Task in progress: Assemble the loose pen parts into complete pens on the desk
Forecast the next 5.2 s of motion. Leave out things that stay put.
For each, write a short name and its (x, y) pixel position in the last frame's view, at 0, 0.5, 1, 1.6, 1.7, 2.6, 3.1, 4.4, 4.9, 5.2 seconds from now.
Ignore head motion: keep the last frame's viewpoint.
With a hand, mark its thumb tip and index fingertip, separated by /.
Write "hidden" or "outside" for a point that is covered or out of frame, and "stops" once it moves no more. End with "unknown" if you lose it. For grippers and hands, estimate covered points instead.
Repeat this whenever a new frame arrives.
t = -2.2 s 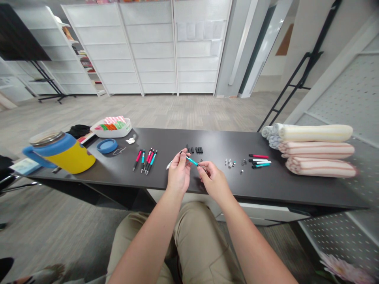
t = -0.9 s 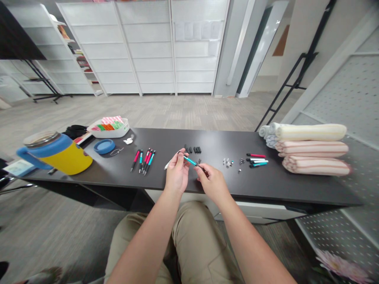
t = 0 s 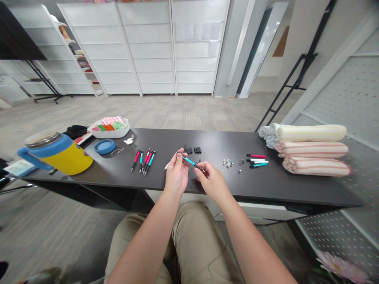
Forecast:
teal pen barrel: (189, 161) (190, 161) (189, 161) (189, 161) (189, 161) (180, 162) (179, 163) (179, 159) (186, 159) (190, 160)
black pen grip: hidden hidden hidden hidden hidden hidden (203, 147) (201, 169) (203, 166) (202, 165)
left hand: (182, 153)/(182, 151) (181, 153)/(182, 151) (182, 154)/(183, 152) (181, 154)/(182, 152) (181, 154)/(182, 152) (175, 151)/(178, 152) (172, 152)/(176, 153) (170, 152)/(173, 153) (178, 153)/(180, 154) (184, 155)/(184, 156)
right hand: (196, 169)/(195, 168) (199, 166)/(194, 175) (198, 168)/(196, 177) (197, 168)/(195, 176) (197, 168)/(196, 177) (204, 153)/(202, 145) (204, 151)/(203, 146) (200, 173)/(199, 169) (203, 169)/(202, 167) (205, 168)/(203, 167)

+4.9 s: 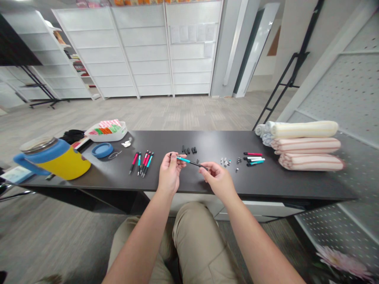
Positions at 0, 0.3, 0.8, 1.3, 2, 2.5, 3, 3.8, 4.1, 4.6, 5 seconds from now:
teal pen barrel: (183, 159) (187, 160) (191, 162) (192, 163) (186, 160) (187, 160) (187, 160) (188, 161) (189, 161) (192, 162) (193, 163)
left hand: (176, 154)/(177, 155) (181, 155)/(181, 157) (186, 157)/(187, 159) (188, 157)/(188, 159) (181, 154)/(182, 156) (181, 154)/(182, 156) (182, 154)/(183, 157) (183, 155)/(184, 157) (184, 155)/(185, 158) (188, 157)/(188, 159) (190, 158)/(190, 160)

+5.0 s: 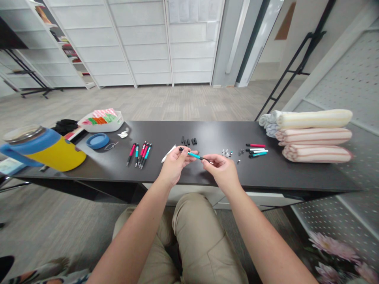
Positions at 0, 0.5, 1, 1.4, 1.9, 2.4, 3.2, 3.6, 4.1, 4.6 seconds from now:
teal pen barrel: (192, 155) (194, 156) (194, 156) (183, 155) (180, 155) (183, 157) stops
black pen grip: (203, 159) (204, 160) (204, 160) (190, 165) (181, 167) stops
left hand: (189, 149)/(189, 152) (191, 150)/(190, 152) (191, 150)/(191, 153) (178, 144)/(183, 148) (179, 145)/(186, 149) (184, 148)/(189, 150) stops
right hand: (202, 161)/(203, 159) (202, 162)/(202, 160) (201, 162)/(201, 160) (226, 153)/(218, 156) (239, 159)/(240, 156) (236, 161)/(237, 155) (236, 158)/(232, 151) (235, 157)/(232, 152) (234, 157)/(234, 155) (232, 156)/(235, 156)

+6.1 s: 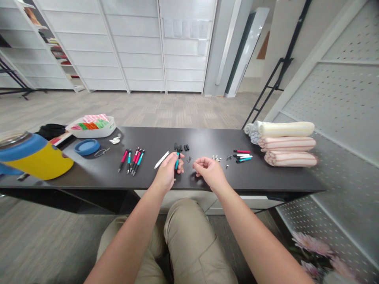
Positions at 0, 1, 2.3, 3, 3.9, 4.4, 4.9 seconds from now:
teal pen barrel: (177, 163) (187, 161) (186, 161) (186, 161) (186, 162) (186, 161) (133, 157)
black pen grip: (175, 174) (191, 161) (190, 161) (190, 162) (190, 162) (189, 162) (155, 164)
left hand: (179, 155)/(183, 157) (185, 164)/(189, 161) (185, 164)/(188, 160) (185, 165)/(187, 161) (185, 165)/(187, 161) (185, 165)/(188, 163) (126, 149)/(136, 160)
right hand: (192, 164)/(195, 164) (194, 163)/(194, 162) (194, 163)/(193, 167) (193, 163)/(192, 166) (193, 164)/(194, 171) stops

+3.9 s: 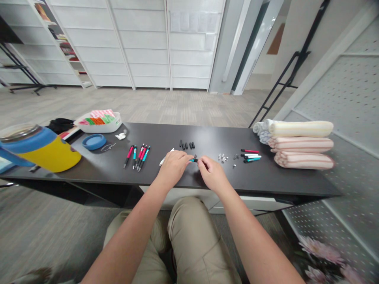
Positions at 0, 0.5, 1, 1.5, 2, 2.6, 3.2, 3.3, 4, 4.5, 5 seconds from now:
teal pen barrel: (192, 160) (192, 159) (139, 153) (139, 152) (140, 151) (140, 152) (141, 151) (140, 151) (141, 151) (159, 148) (164, 148)
black pen grip: (195, 160) (195, 160) (161, 161) (160, 162) (161, 162) (161, 162) (161, 162) (161, 162) (162, 159) (178, 157) (183, 158)
silver pen tip: hidden hidden hidden hidden hidden hidden hidden (237, 157) (233, 157) (185, 159) (186, 160)
left hand: (190, 163)/(193, 159) (191, 163)/(193, 160) (132, 145)/(141, 156) (130, 146)/(142, 156) (134, 145)/(142, 157) (136, 145)/(143, 157) (131, 145)/(144, 156) (130, 145)/(143, 156) (130, 145)/(144, 155) (146, 141)/(161, 152) (152, 140)/(166, 154)
right hand: (199, 162)/(200, 169) (199, 161)/(201, 171) (200, 158)/(203, 170) (198, 160)/(205, 171) (194, 164)/(202, 174) (217, 161)/(216, 164) (239, 159)/(240, 156) (239, 159)/(239, 156) (233, 160)/(234, 160) (186, 162)/(187, 161) (186, 162)/(186, 160)

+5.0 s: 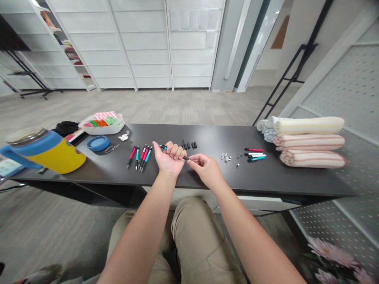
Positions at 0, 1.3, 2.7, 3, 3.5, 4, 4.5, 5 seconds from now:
teal pen barrel: (166, 148) (164, 150) (164, 150) (164, 150) (172, 149) (155, 147) hidden hidden
black pen grip: (185, 158) (183, 160) (182, 161) (183, 161) (167, 138) hidden hidden hidden
silver pen tip: (188, 160) (186, 162) (186, 163) (186, 164) (164, 134) hidden hidden hidden
left hand: (153, 141)/(168, 154) (152, 142)/(166, 155) (160, 142)/(166, 155) (159, 142)/(166, 155) (171, 137)/(172, 139) (157, 150)/(154, 145) (155, 151)/(152, 151) (153, 151)/(152, 152)
right hand: (188, 162)/(188, 160) (186, 164)/(187, 165) (192, 157)/(190, 161) (192, 157)/(190, 161) (195, 154)/(192, 161) (194, 155)/(191, 162) (193, 155)/(191, 163) (198, 158)/(194, 163)

